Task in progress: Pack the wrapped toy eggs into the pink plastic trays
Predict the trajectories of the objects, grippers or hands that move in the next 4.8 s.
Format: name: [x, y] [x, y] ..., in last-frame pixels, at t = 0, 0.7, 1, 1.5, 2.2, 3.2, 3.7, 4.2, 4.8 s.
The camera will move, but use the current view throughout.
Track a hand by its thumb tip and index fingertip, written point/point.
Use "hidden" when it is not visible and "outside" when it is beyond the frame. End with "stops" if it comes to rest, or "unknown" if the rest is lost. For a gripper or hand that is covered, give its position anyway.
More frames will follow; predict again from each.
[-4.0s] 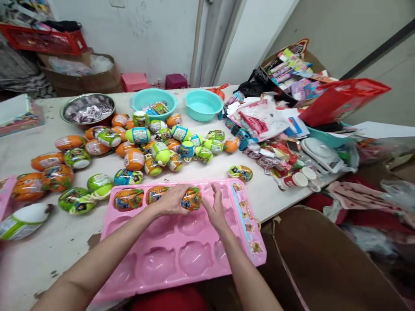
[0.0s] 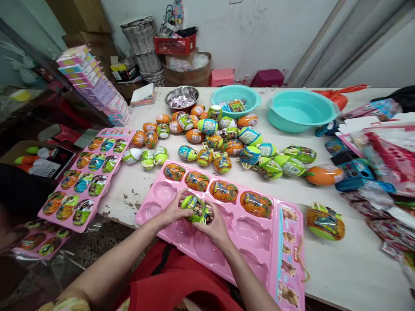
green toy egg: [196, 209] [163, 192] [163, 191] [166, 191] [170, 189] stops
green toy egg: [148, 159] [148, 159] [148, 159] [148, 159] [148, 159] [182, 203] [199, 197] stops
green toy egg: [160, 155] [160, 155] [160, 155] [160, 155] [160, 155] [160, 155] [160, 155] [158, 162] [188, 186]
left hand: [193, 214]/[192, 197] [158, 187]/[159, 182] [159, 183]/[157, 181] [163, 184]/[162, 182] [158, 192]/[154, 196] [173, 218]/[189, 195] [204, 210]/[204, 205] [161, 150]/[153, 147] [186, 177]/[191, 174]
right hand: [193, 223]/[203, 202] [166, 201]/[167, 186] [162, 196]/[167, 184] [160, 198]/[167, 184] [161, 192]/[164, 186] [186, 202]/[193, 196] [201, 216]/[207, 210] [193, 208]/[206, 204] [201, 184]/[192, 185]

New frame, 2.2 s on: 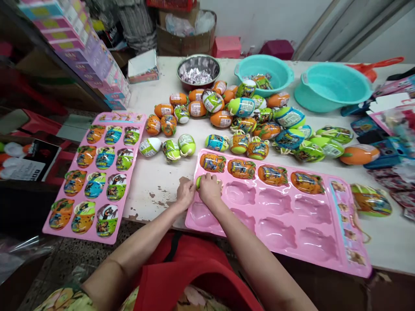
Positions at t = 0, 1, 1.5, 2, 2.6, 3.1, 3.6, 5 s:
green toy egg: [171, 149] [233, 199] [235, 188] [228, 188] stops
green toy egg: [187, 144] [187, 144] [187, 144] [184, 152] [232, 179] [269, 199] [273, 198] [257, 197]
left hand: [195, 188]/[193, 193] [245, 221]/[255, 192] [256, 203]/[251, 197] [191, 139]/[179, 136] [244, 171]/[247, 167] [294, 199]/[296, 184] [295, 212]/[299, 202] [263, 167]/[264, 156]
right hand: [201, 188]/[201, 180] [254, 200]/[250, 191] [248, 208]/[255, 202] [256, 205]/[263, 197] [259, 177]/[240, 177] [318, 204]/[290, 190] [280, 217]/[295, 209] [277, 213]/[287, 204]

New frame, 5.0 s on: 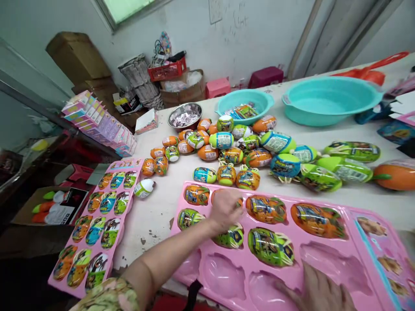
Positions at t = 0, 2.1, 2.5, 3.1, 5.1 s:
white and green toy egg: [145, 188] [145, 188] [152, 190] [174, 247] [174, 256]
white and green toy egg: [172, 153] [172, 153] [172, 153] [172, 153] [178, 160]
left hand: [243, 206]/[244, 192] [189, 193]/[189, 185] [153, 194]/[152, 185] [165, 261]/[176, 244] [183, 159]/[174, 151]

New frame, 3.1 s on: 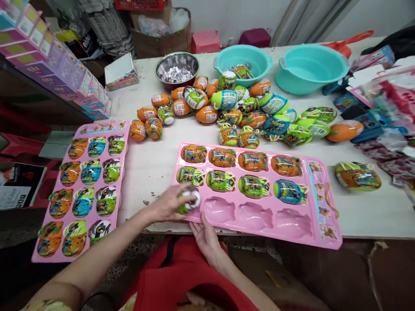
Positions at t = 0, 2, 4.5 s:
white and green toy egg: [188, 200] [186, 210] [186, 210]
white and green toy egg: [166, 115] [174, 123] [219, 214]
left hand: [183, 212]/[193, 197] [182, 122]/[170, 112] [289, 225]/[298, 205]

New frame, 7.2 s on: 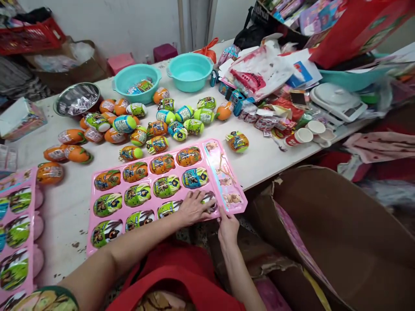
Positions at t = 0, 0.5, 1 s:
pink plastic tray: [165, 192] [184, 194] [187, 189]
white and green toy egg: [207, 203] [209, 212] [209, 212]
left hand: [210, 215]/[214, 199] [208, 208]/[204, 186] [145, 245]/[149, 256]
right hand: [220, 205]/[220, 211] [231, 214]/[233, 219] [192, 158]/[193, 154]

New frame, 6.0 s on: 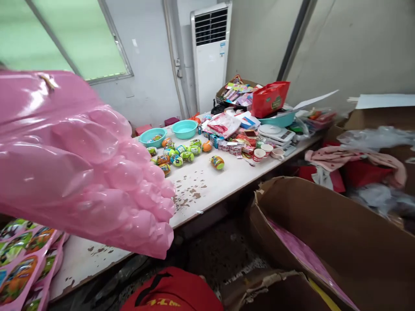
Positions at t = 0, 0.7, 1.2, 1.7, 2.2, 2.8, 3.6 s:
pink plastic tray: hidden [170, 196] [157, 189] stops
orange toy egg: hidden [96, 173] [96, 169] [108, 179] [122, 174] [129, 183] [133, 188]

